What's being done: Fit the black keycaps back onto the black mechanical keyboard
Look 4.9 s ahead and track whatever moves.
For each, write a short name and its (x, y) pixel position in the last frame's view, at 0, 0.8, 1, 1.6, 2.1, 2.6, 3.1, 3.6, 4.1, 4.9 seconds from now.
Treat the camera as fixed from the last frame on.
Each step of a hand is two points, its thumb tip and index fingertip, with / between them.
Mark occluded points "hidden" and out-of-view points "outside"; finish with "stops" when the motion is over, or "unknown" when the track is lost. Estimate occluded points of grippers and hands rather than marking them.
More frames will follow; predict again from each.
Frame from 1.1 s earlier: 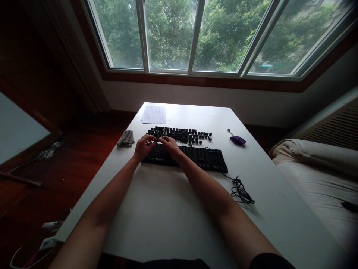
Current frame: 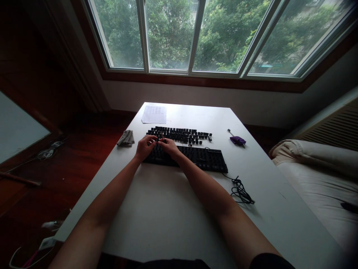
keycap puller: (159, 140) (158, 141) (160, 141) (162, 140) (155, 151) hidden hidden hidden hidden hidden
right hand: (158, 143)/(159, 143) (159, 143)/(159, 143) (160, 143)/(159, 144) (160, 143)/(160, 144) (153, 153)/(152, 151) (143, 175)/(141, 174) stops

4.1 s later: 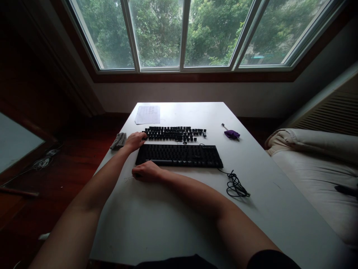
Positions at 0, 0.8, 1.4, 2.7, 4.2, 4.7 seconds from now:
keycap puller: hidden hidden hidden hidden (130, 173) (138, 162)
left hand: (144, 142)/(146, 138) (144, 142)/(145, 140) (144, 142)/(146, 140) (142, 141)/(148, 140) (143, 151)/(146, 150) (147, 159)/(149, 157)
right hand: (136, 177)/(136, 177) (137, 177)/(136, 176) (137, 177)/(137, 176) (137, 177)/(137, 176) (131, 177)/(130, 168) (146, 148)/(144, 149)

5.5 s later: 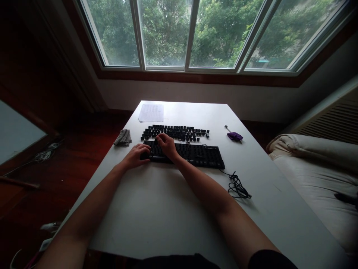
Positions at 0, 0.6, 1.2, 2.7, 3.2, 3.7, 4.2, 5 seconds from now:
keycap puller: (156, 141) (148, 147) (150, 149) (152, 149) (155, 147) (153, 146) stops
small black keycap: hidden hidden hidden (151, 155) (152, 153) (151, 149) stops
left hand: (149, 160)/(149, 155) (149, 161)/(149, 153) (148, 161)/(148, 155) (150, 160)/(149, 156) (150, 158)/(150, 155) (149, 152)/(151, 148) (150, 150)/(149, 146) (149, 150)/(150, 149)
right hand: (157, 138)/(157, 139) (148, 148)/(149, 150) (153, 153)/(150, 154) (152, 154)/(151, 152) (156, 148)/(156, 146) (155, 144)/(155, 144) (157, 142)/(155, 141) (156, 145)/(152, 144)

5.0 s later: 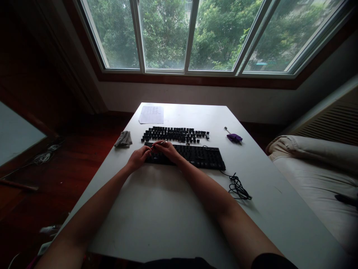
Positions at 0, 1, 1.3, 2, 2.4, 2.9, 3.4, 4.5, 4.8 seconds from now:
small black keycap: (150, 149) (151, 149) (151, 149) (150, 148) (150, 148) (151, 148) (149, 141) (154, 138) (154, 139)
left hand: (150, 151)/(151, 151) (151, 152)/(151, 149) (150, 152)/(151, 148) (148, 149)/(149, 146) (150, 149)/(150, 145) (152, 150)/(150, 146) (147, 143)/(149, 140) (152, 140)/(154, 138) (154, 138)/(154, 137)
right hand: (157, 146)/(153, 145) (157, 147)/(154, 146) (157, 147)/(154, 146) (157, 145)/(156, 145) (158, 144)/(157, 145) (159, 143)/(158, 144) stops

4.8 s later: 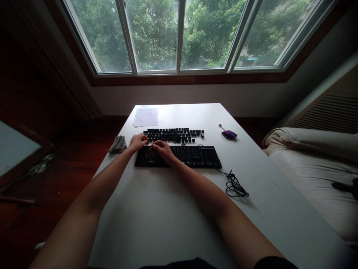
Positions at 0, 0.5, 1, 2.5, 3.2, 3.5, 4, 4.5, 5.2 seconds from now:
keycap puller: (151, 147) (151, 147) (151, 147) (160, 147) (161, 151) (161, 151) (161, 153) (156, 159) (157, 160)
left hand: (147, 141)/(148, 141) (147, 143)/(146, 142) (147, 142)/(147, 141) (154, 165)/(155, 161) stops
right hand: (152, 145)/(153, 146) (153, 145)/(153, 146) (152, 145)/(153, 146) (161, 147)/(160, 136) (161, 148)/(162, 148) (161, 151)/(161, 154) (160, 152)/(160, 154) (159, 162)/(157, 161) (159, 161)/(158, 160)

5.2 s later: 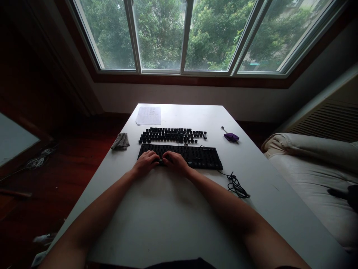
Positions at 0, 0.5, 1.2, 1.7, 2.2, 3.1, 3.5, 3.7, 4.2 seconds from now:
keycap puller: (163, 158) (166, 157) (181, 148) stops
long black spacebar keycap: (161, 162) (161, 159) (161, 144) (164, 141) (165, 141) (166, 141) stops
left hand: (159, 162)/(160, 160) (159, 162)/(160, 158) (162, 147)/(163, 144) (160, 142)/(161, 140) (161, 143)/(161, 140) (163, 141)/(162, 141) (163, 142)/(165, 142) (163, 141)/(166, 142) (165, 144)/(165, 145)
right hand: (164, 160)/(163, 158) (167, 159)/(166, 159) (181, 148)/(180, 148) stops

